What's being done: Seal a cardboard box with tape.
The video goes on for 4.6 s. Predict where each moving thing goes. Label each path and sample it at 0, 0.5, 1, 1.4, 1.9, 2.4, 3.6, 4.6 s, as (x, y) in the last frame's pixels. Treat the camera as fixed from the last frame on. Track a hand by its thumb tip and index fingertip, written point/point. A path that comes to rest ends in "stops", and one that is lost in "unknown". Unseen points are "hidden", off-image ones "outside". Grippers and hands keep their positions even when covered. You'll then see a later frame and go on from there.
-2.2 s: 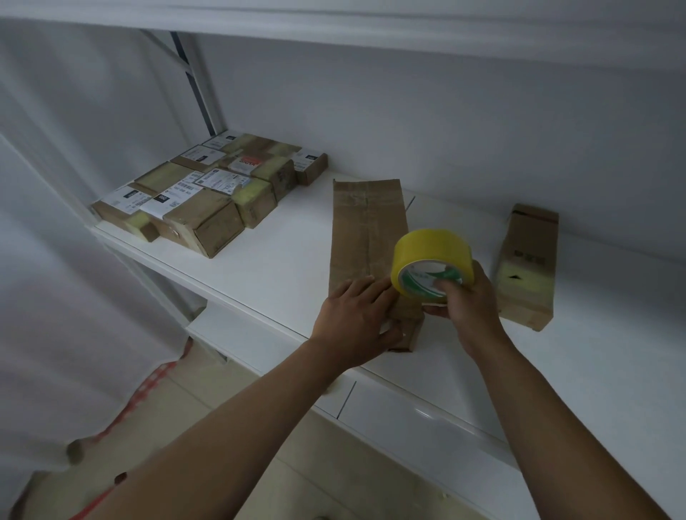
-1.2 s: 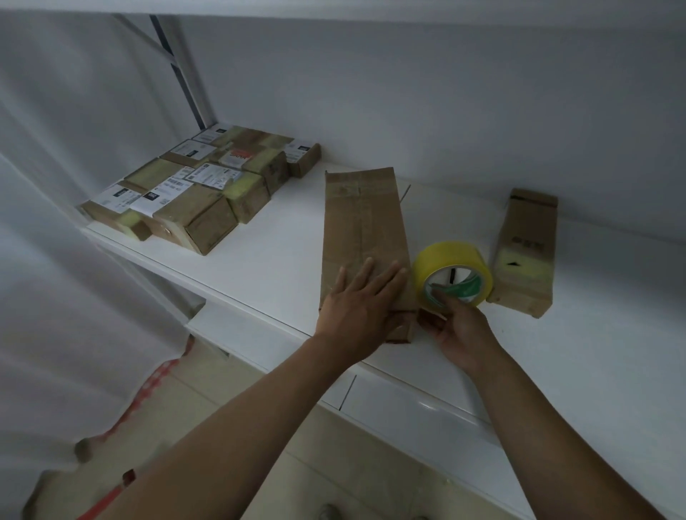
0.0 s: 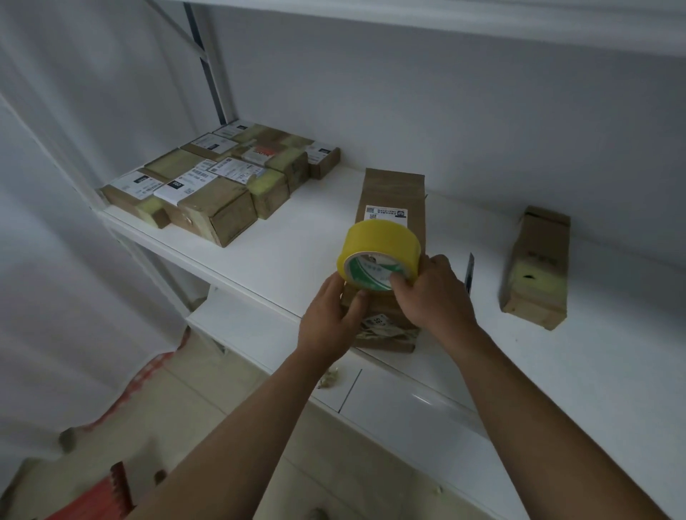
large cardboard box with white label: (390, 214) (391, 217) (389, 218) (392, 219) (393, 221) (386, 243) (393, 247) (401, 246)
yellow tape roll: (378, 255) (391, 260) (402, 261) (399, 261) (402, 262) (430, 257) (466, 277) (503, 317)
left hand: (364, 286)/(357, 270) (369, 298)/(363, 278) (374, 295)/(364, 276) (367, 291)/(362, 283) (384, 304)/(377, 285) (402, 305)/(391, 273) (431, 333)/(419, 270) (433, 268)/(396, 235)
right hand: (393, 266)/(414, 262) (395, 273)/(418, 251) (411, 270)/(428, 234) (417, 265)/(424, 224) (410, 271)/(426, 250) (426, 270)/(441, 242) (451, 287)/(455, 275) (514, 326)/(521, 310)

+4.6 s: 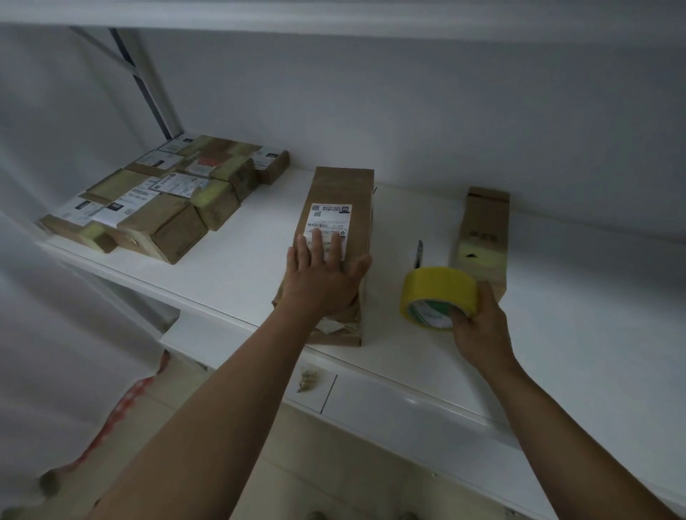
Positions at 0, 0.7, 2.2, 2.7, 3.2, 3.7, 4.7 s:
yellow tape roll: (439, 298) (478, 346) (459, 342) stops
utility knife: (418, 255) (418, 255) (430, 223) (421, 225) (396, 239) (400, 238) (413, 251)
left hand: (364, 260)/(333, 232) (346, 242)/(325, 236) (334, 236)/(316, 218) stops
right hand: (450, 305)/(455, 290) (459, 304)/(481, 313) (437, 207)/(429, 214) (423, 212)/(420, 223) (389, 228)/(386, 234) (389, 230)/(389, 232) (379, 280)/(398, 258)

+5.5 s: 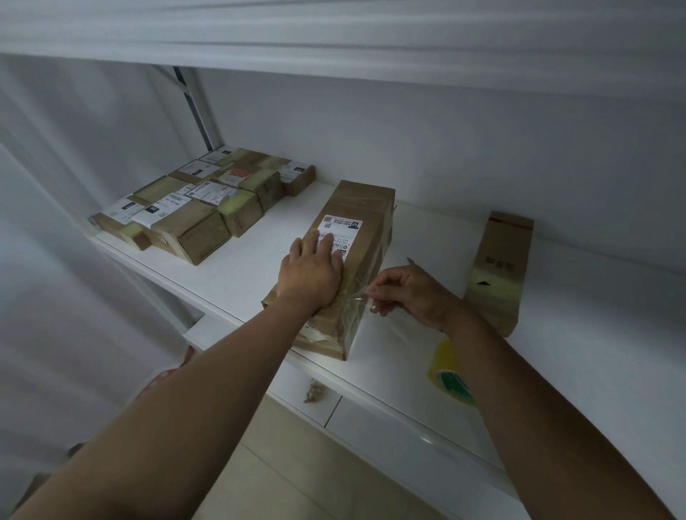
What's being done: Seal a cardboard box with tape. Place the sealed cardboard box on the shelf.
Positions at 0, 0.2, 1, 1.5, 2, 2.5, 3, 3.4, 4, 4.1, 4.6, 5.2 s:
large cardboard box with white label: (345, 259) (345, 260) (332, 255) (333, 256) (333, 256) (331, 256) (329, 256) (336, 255) (326, 257) (325, 258) (321, 259) (315, 242)
left hand: (337, 249)/(329, 235) (339, 250)/(329, 235) (336, 261)/(318, 243) (335, 259)/(318, 245) (335, 258)/(319, 244) (334, 258)/(317, 243) (333, 278)/(317, 239) (331, 288)/(316, 240) (292, 275)/(290, 263) (290, 275)/(295, 267) (278, 262)/(288, 275) (258, 242)/(273, 254)
right hand: (369, 292)/(367, 296) (368, 292)/(366, 295) (370, 309)/(371, 311) (357, 328)/(368, 331) (344, 335)/(365, 320) (347, 319)/(366, 316) (348, 298)/(376, 311) (367, 268)/(379, 283) (294, 273)/(324, 258) (293, 272)/(323, 262) (287, 286)/(305, 282) (293, 263)/(307, 260)

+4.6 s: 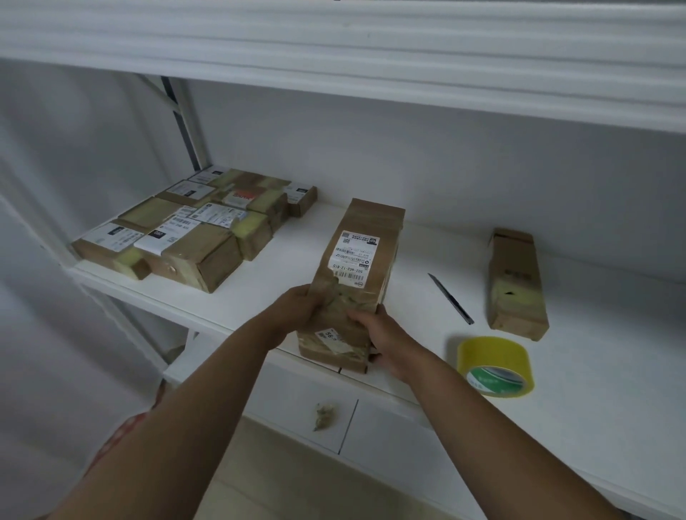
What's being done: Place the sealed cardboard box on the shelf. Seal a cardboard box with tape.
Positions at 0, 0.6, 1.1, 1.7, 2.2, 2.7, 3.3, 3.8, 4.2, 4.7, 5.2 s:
large cardboard box with white label: (355, 279) (347, 263) (309, 228) (310, 215) (303, 203) (301, 214) stops
yellow tape roll: (494, 367) (494, 367) (494, 367) (494, 367) (494, 367) (494, 367) (494, 367) (494, 367) (494, 367) (499, 376) (520, 381)
narrow cardboard box with red stripe: (517, 284) (517, 284) (517, 284) (517, 284) (517, 284) (519, 278) (535, 294) (484, 241) (359, 312) (357, 336) (351, 335)
left hand: (332, 285)/(337, 296) (313, 265)/(318, 277) (272, 233)/(263, 207) (262, 228)/(270, 206) (297, 213)/(296, 201) (435, 269)/(444, 264) (491, 301)/(495, 300) (508, 247)/(471, 244) (360, 300)/(360, 303) (346, 331)/(335, 318) (425, 345)/(423, 333)
right hand: (346, 308)/(355, 303) (347, 284)/(351, 281) (296, 228)/(284, 238) (284, 207)/(288, 227) (356, 241)/(374, 241) (495, 308)/(503, 302) (523, 321)/(559, 297) (489, 304)/(521, 247) (450, 329)/(466, 325) (466, 347)/(477, 348) (490, 350)/(523, 367)

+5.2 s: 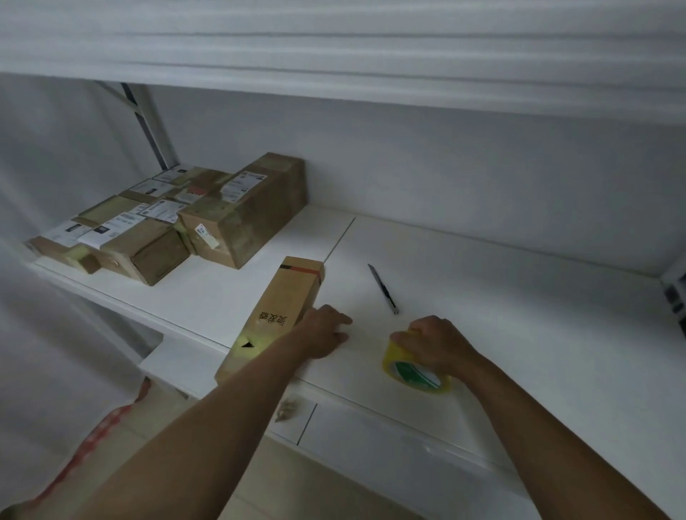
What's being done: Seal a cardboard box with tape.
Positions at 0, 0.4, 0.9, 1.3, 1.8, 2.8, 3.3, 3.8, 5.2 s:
yellow tape roll: (416, 365) (409, 364) (404, 359) (395, 346) (338, 345) (326, 361) (332, 367) (339, 366) (344, 367)
left hand: (344, 332)/(347, 322) (329, 323)/(331, 328) (305, 320)/(315, 327) (279, 322)/(302, 310) (234, 319)/(241, 319) (226, 326)/(229, 331) (230, 329)/(232, 332) (241, 326)/(239, 325) (294, 379)/(270, 325)
right hand: (392, 335)/(419, 351) (387, 338)/(416, 355) (389, 344)/(419, 359) (377, 327)/(407, 340) (325, 322)/(349, 336) (306, 330)/(331, 351) (312, 336)/(334, 356) (315, 336)/(339, 354) (320, 333)/(345, 351)

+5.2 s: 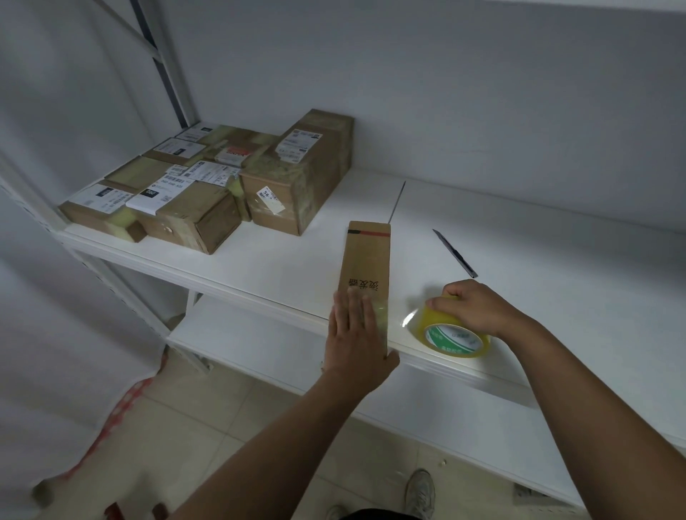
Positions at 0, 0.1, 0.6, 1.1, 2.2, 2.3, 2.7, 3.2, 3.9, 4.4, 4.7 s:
yellow tape roll: (452, 330) (452, 331) (446, 326) (438, 307) (440, 319) (439, 319) (438, 321) (440, 320) (442, 322) (436, 301) (454, 278)
narrow cardboard box with red stripe: (364, 283) (364, 283) (359, 277) (398, 269) (402, 278) (402, 278) (402, 280) (402, 280) (408, 262) (391, 261) (392, 243)
left hand: (397, 344)/(365, 292) (388, 344)/(364, 294) (385, 336)/(364, 292) (384, 295)/(379, 279) (396, 266)/(388, 264) (397, 266)/(385, 261) (407, 269)/(398, 263) (413, 272)/(402, 267) (427, 262)/(406, 253) (407, 260)/(381, 234) (402, 236)/(375, 216)
right hand: (426, 298)/(449, 315) (426, 299)/(451, 316) (418, 298)/(444, 310) (404, 275)/(427, 288) (417, 282)/(427, 303) (419, 282)/(425, 302) (418, 284)/(421, 297) (420, 285)/(423, 296) (430, 283)/(427, 294) (443, 284)/(454, 298) (466, 276)/(458, 273)

